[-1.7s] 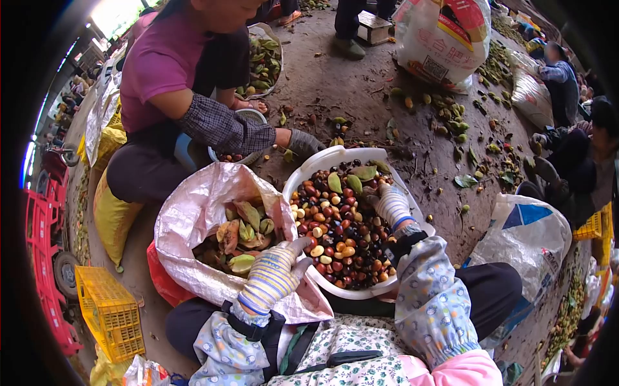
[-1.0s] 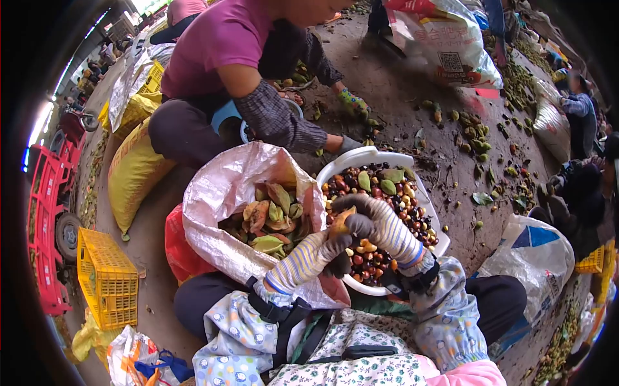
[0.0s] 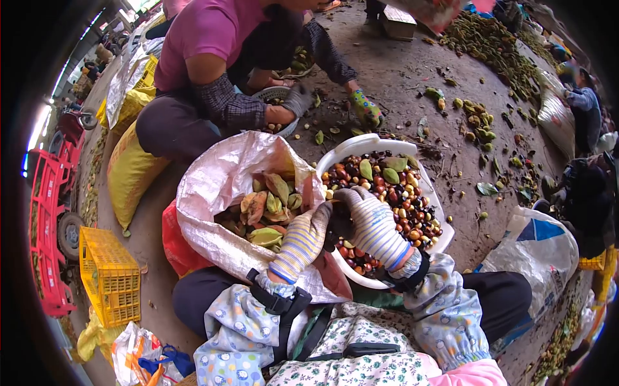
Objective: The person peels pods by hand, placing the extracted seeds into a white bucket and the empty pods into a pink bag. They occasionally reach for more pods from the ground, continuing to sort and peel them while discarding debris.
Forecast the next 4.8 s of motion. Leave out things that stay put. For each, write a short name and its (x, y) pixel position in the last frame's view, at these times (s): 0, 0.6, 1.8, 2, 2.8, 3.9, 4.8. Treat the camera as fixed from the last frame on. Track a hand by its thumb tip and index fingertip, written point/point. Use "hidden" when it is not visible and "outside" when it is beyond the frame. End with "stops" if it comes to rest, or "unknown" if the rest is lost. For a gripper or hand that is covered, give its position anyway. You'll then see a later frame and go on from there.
orange-brown pod: (335, 206) (353, 204) hidden hidden hidden hidden hidden
plump green pod: (391, 176) (391, 176) (387, 176) (372, 172) (337, 205) (332, 213) (335, 217)
left hand: (326, 206)/(328, 215) (344, 205)/(344, 212) (330, 231)/(331, 214) (336, 217)/(329, 191) (332, 224)/(330, 189) (320, 206)/(332, 213) (319, 202)/(340, 210)
right hand: (335, 220)/(338, 195) (369, 192)/(367, 182) (389, 183)/(391, 169) (378, 169)/(371, 162) (340, 207)/(334, 193) (325, 231)/(330, 190) (333, 223)/(325, 205)

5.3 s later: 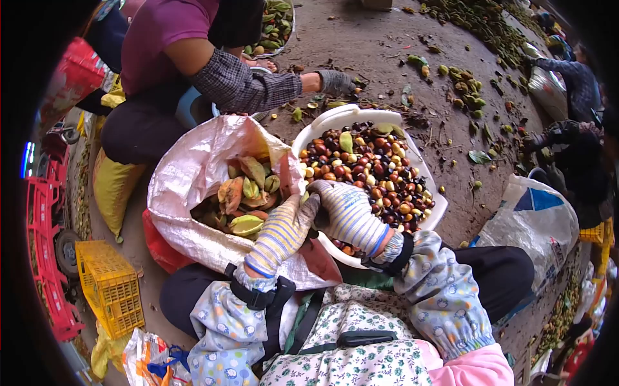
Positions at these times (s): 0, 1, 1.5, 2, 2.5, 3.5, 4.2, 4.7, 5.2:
slender light green pod: (346, 142) (346, 142) (346, 142) (342, 137) (330, 150) (315, 184) (310, 183) (293, 186) (277, 211)
left hand: (315, 200)/(308, 201) (284, 202)/(273, 185) (288, 203)/(278, 182) (268, 187)/(258, 166) (287, 189)/(278, 158) (318, 200)/(314, 170) (300, 188)/(303, 183) (289, 187)/(287, 174) (270, 198)/(262, 185)
right hand: (314, 212)/(312, 191) (360, 146)/(361, 138) (365, 156)/(369, 145) (330, 148)/(337, 127) (330, 160)/(326, 141) (317, 171)/(312, 158) (305, 201)/(307, 173) (326, 176)/(322, 163) (378, 132)/(382, 117)

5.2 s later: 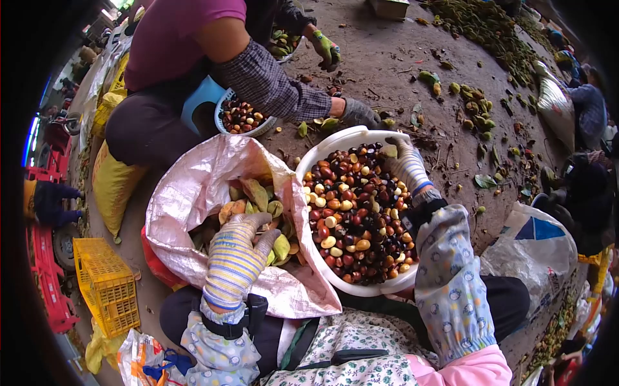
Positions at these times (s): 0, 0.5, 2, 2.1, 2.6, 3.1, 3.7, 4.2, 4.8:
broad olive-green pod: (389, 151) (385, 151) (316, 232) (311, 227) (259, 230) (287, 233) hidden hidden hidden
narrow brownish-green pod: (406, 156) (406, 156) (406, 156) (406, 156) (406, 156) (400, 150) (359, 162) (309, 221) (309, 225)
left hand: (274, 234)/(265, 219) (319, 239)/(310, 204) (328, 236)/(313, 216) (324, 233)/(308, 207) (258, 242)/(257, 216) (292, 239)/(286, 218) (313, 231)/(310, 201) (316, 246)/(318, 222) (312, 234)/(311, 235)
right hand: (386, 157)/(391, 141) (381, 152)/(383, 143) (316, 238)/(315, 213) (316, 234)/(312, 206) (336, 164)/(331, 151) (401, 159)/(408, 148) (367, 180)/(358, 161) (302, 235)/(296, 220) (312, 248)/(315, 218)

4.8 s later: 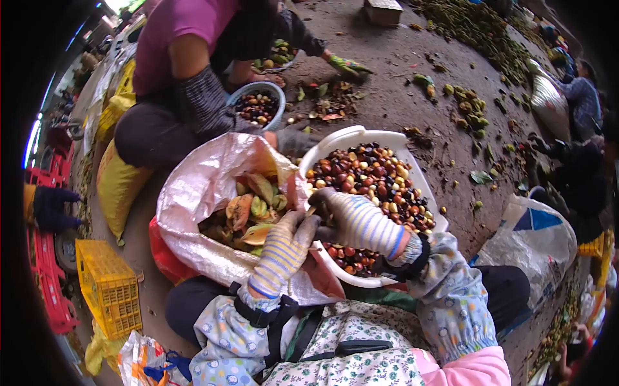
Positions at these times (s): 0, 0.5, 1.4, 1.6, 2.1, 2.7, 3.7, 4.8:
pink woven bag: (237, 217) (237, 217) (237, 217) (237, 217) (237, 217) (237, 217) (232, 223) (238, 230)
narrow brownish-green pod: (311, 210) (308, 206) (270, 210) (270, 210) (270, 210) hidden hidden hidden
left hand: (314, 218)/(313, 221) (314, 218)/(299, 211) (261, 224)/(259, 205) (264, 226)/(259, 204) (272, 226)/(263, 200) (301, 221)/(289, 199) (262, 278)/(255, 272) (232, 318)/(229, 313)
right hand: (314, 232)/(317, 204) (330, 192)/(324, 177) (386, 152)/(392, 150) (388, 153)/(394, 153) (391, 157)/(395, 154) (433, 160)/(432, 155) (422, 174)/(423, 169) (293, 165)/(294, 160)

